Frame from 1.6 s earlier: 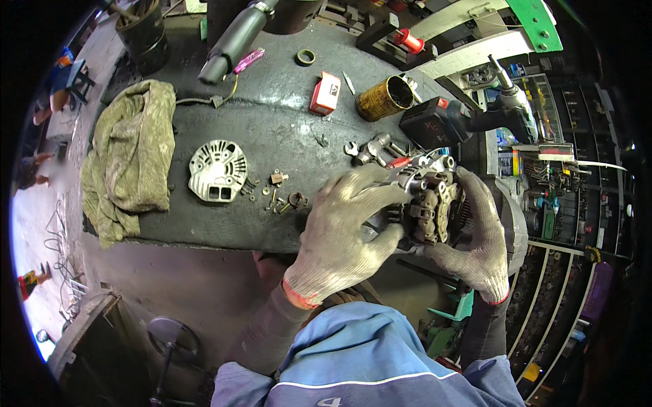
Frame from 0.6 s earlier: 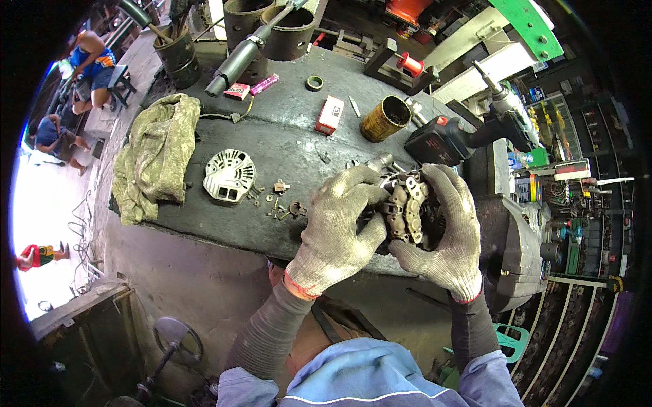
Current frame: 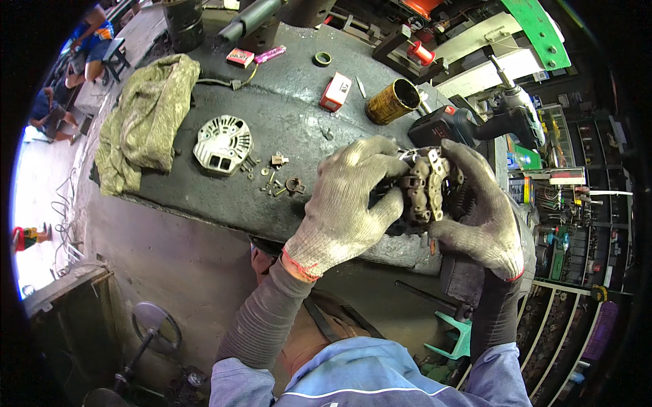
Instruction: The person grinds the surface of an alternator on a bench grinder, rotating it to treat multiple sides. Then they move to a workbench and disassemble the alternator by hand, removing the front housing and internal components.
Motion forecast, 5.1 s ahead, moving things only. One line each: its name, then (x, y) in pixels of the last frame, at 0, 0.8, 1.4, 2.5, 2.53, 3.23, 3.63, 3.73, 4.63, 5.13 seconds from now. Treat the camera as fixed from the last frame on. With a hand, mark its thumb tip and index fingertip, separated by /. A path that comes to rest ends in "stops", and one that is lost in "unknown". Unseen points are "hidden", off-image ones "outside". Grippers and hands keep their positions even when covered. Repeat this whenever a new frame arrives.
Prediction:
alternator with exposed rectifier: (423, 189) (419, 184) (414, 179) (427, 175) (427, 175) (429, 169) (430, 166) (428, 169) (433, 161) (429, 172)
left hand: (394, 195)/(400, 167) (371, 204)/(373, 147) (385, 208)/(394, 172) (362, 197)/(388, 186) (361, 197)/(388, 187) (397, 177)/(426, 170) (393, 183)/(429, 175) (388, 185)/(421, 177) (384, 189)/(410, 148) (395, 185)/(399, 154)
right hand: (430, 237)/(447, 145) (412, 235)/(451, 142) (412, 269)/(444, 166) (410, 257)/(420, 170) (410, 258)/(420, 171) (386, 273)/(444, 172) (391, 249)/(432, 181) (392, 249)/(426, 187) (408, 255)/(444, 173) (425, 249)/(452, 178)

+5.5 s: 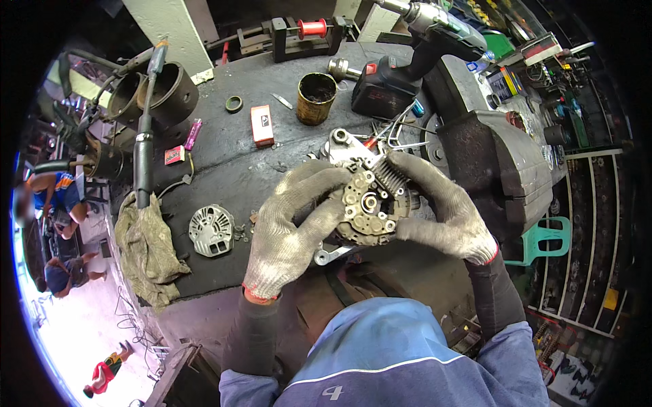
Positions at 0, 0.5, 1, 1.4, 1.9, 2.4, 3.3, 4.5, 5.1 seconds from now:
left hand: (340, 212)/(340, 177) (347, 209)/(334, 171) (366, 238)/(320, 177) (378, 218)/(296, 208) (335, 284)/(291, 269) (314, 317)/(282, 309) (322, 335)/(294, 323) (425, 241)/(417, 206) (432, 249)/(422, 250)
right hand: (394, 241)/(394, 158) (396, 211)/(397, 158) (449, 180)/(445, 167) (437, 176)/(433, 170) (380, 149)/(375, 141) (371, 139)/(370, 133) (379, 132)/(377, 128) (419, 143)/(417, 138) (432, 269)/(426, 261)

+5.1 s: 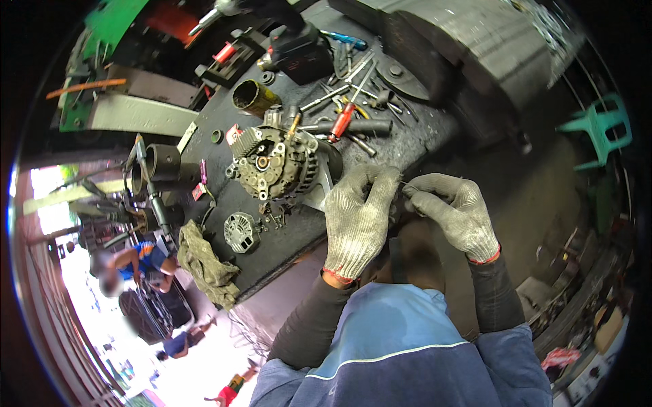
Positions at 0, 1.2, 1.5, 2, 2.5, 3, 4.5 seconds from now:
thin metal wire pin: (403, 183) (304, 185) (302, 182) (306, 175) (329, 186) (315, 198) (309, 196)
left hand: (392, 175)/(392, 181) (296, 195)/(261, 122) (295, 195)/(267, 122) (288, 193)/(273, 131) (290, 199)/(251, 112) (313, 184)/(254, 129) (308, 186)/(251, 139)
right hand: (416, 198)/(409, 190) (318, 204)/(323, 187) (320, 195)/(322, 180) (324, 184)/(320, 172) (348, 200)/(342, 189) (334, 213)/(333, 198) (327, 214)/(323, 200)

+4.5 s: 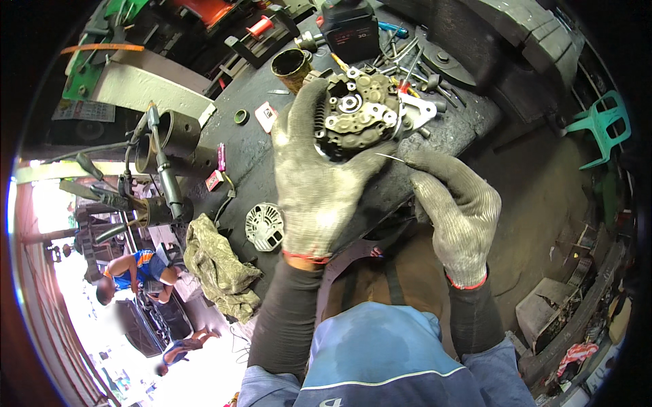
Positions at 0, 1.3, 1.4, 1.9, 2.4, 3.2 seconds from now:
alternator with exposed rectifier: (359, 110) (356, 116) (356, 115) (370, 120) (356, 111) (341, 132)
thin metal wire pin: (392, 158) (375, 148) (376, 148) (419, 104) (415, 101) hidden
left hand: (386, 149)/(322, 84) (350, 130)/(315, 104) (351, 131)/(315, 106) (370, 121)/(348, 71) (369, 138)/(312, 81) (374, 155)/(285, 134)
right hand: (416, 179)/(410, 163) (398, 165)/(392, 147) (399, 169)/(391, 149) (439, 123)/(430, 114) (427, 105)/(416, 101) (427, 89)/(421, 83)

